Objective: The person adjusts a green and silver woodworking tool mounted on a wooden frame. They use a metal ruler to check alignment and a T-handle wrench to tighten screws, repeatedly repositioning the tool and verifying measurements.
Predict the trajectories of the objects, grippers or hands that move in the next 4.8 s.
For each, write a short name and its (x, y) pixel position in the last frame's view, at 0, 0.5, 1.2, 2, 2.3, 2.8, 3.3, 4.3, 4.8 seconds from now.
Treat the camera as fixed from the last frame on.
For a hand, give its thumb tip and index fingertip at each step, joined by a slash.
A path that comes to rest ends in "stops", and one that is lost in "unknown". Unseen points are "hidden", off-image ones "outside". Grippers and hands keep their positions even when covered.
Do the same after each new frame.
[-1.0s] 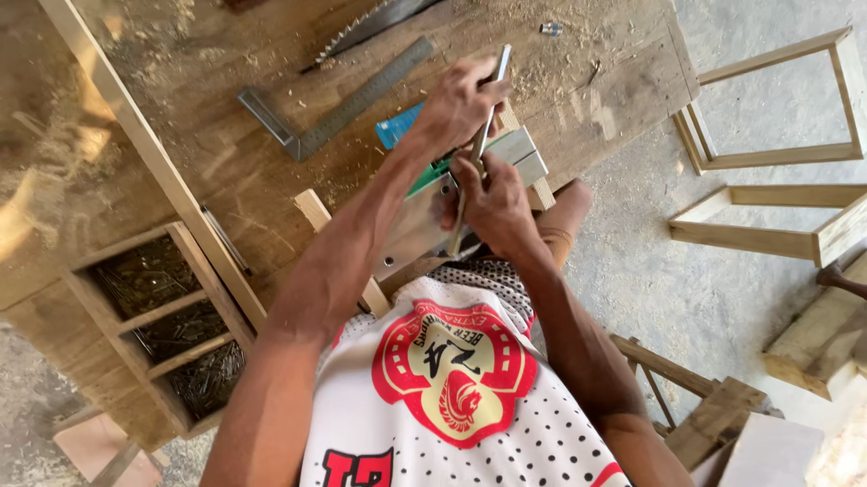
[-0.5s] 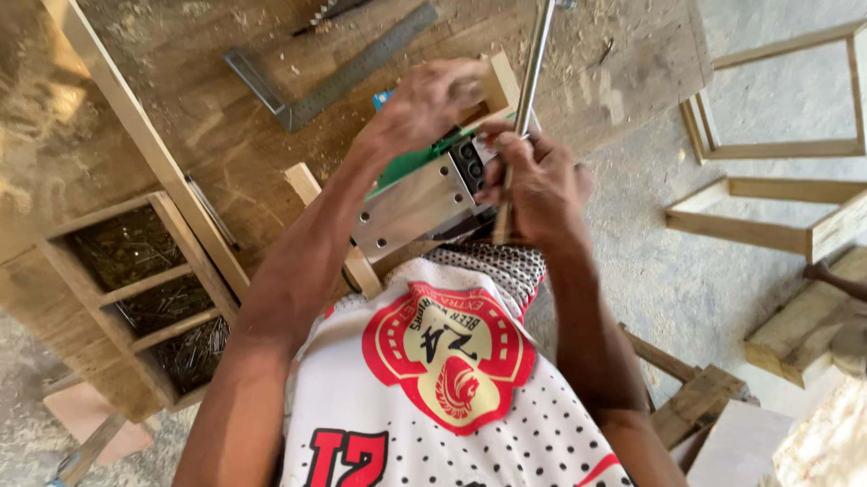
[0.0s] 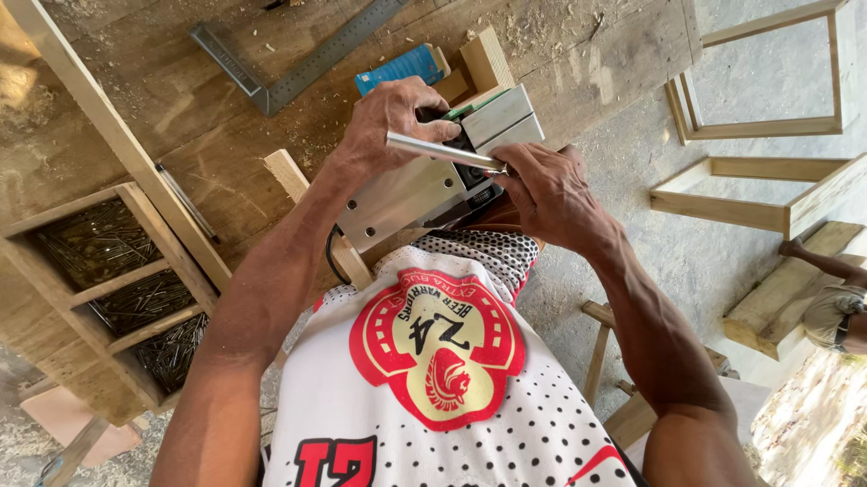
steel T-handle wrench: (499, 166) (484, 180) (499, 168) (515, 162) (531, 167) (548, 146) (508, 173) (539, 169) (494, 145)
green and silver electric planer: (431, 180) (431, 178) (430, 173) (461, 165) (461, 165) (461, 165) (461, 165) (456, 168) (442, 178)
left hand: (452, 137)/(442, 117) (455, 135)/(447, 116) (455, 131)/(445, 110) (487, 215)/(487, 185) (497, 222)/(505, 188) (485, 213)/(494, 199) (496, 130)/(506, 99) (475, 123)/(462, 96) (468, 166)/(444, 126)
right hand: (500, 178)/(497, 165) (511, 192)/(478, 174) (521, 182)/(487, 188) (504, 160)/(497, 172) (524, 162)/(525, 160) (522, 173)/(527, 147) (509, 187)/(518, 159) (522, 174)/(518, 171) (477, 153)/(474, 137)

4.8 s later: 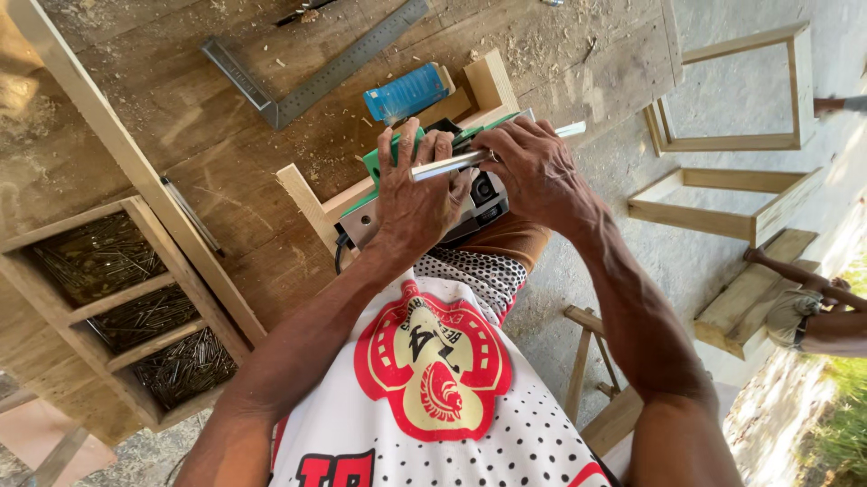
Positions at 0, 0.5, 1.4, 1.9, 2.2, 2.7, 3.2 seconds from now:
steel T-handle wrench: (496, 153) (498, 144) (486, 146) (499, 172) stops
green and silver electric planer: (442, 184) (433, 181) (439, 187) (447, 188) (437, 195) (429, 198) (442, 194)
left hand: (468, 172)/(445, 132) (467, 175)/(445, 129) (463, 164)/(441, 136) (463, 164)/(447, 144) (470, 159)/(443, 145) (467, 156)/(449, 154) (465, 156)/(458, 146)
right hand: (479, 160)/(477, 144) (484, 155)/(466, 146) (472, 158)/(480, 148) (497, 180)/(495, 161) (504, 182)/(478, 175) (521, 195)/(481, 191) (494, 179)/(492, 162)

